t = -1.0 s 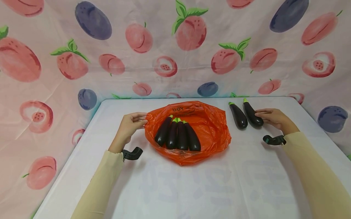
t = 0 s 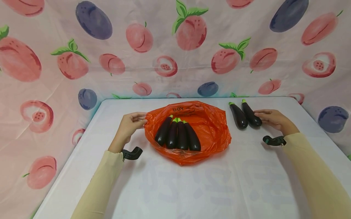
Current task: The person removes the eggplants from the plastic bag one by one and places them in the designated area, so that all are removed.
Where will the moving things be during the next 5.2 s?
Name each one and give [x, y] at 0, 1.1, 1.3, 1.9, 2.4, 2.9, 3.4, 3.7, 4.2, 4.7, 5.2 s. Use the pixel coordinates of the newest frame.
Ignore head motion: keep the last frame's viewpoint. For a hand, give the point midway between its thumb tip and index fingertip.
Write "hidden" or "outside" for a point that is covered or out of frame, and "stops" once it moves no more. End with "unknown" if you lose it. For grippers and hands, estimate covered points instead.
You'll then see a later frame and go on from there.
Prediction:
right hand: [254, 113] [254, 113] [255, 113] [258, 111] [262, 107] [261, 102] [251, 101] [244, 102] [232, 105] [216, 113] [207, 120]

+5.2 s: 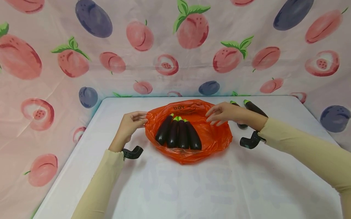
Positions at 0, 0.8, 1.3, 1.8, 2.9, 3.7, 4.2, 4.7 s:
right hand: [208, 118] [200, 127] [196, 128] [195, 129] [193, 130] [192, 129] [193, 127] [194, 125]

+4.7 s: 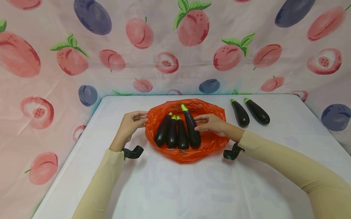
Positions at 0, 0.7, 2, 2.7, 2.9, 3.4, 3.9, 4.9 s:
dark purple eggplant: [192, 128] [197, 120] [235, 97] [256, 102] [259, 104] [262, 103] [268, 103] [279, 108]
right hand: [194, 123] [200, 116] [238, 93] [261, 98] [264, 100] [266, 100] [271, 99] [281, 103]

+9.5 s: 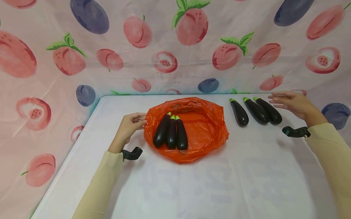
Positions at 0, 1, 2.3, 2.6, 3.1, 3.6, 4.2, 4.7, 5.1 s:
right hand: [272, 97] [249, 97] [220, 110] [214, 114] [206, 118] [199, 120] [190, 119] [186, 119] [185, 121]

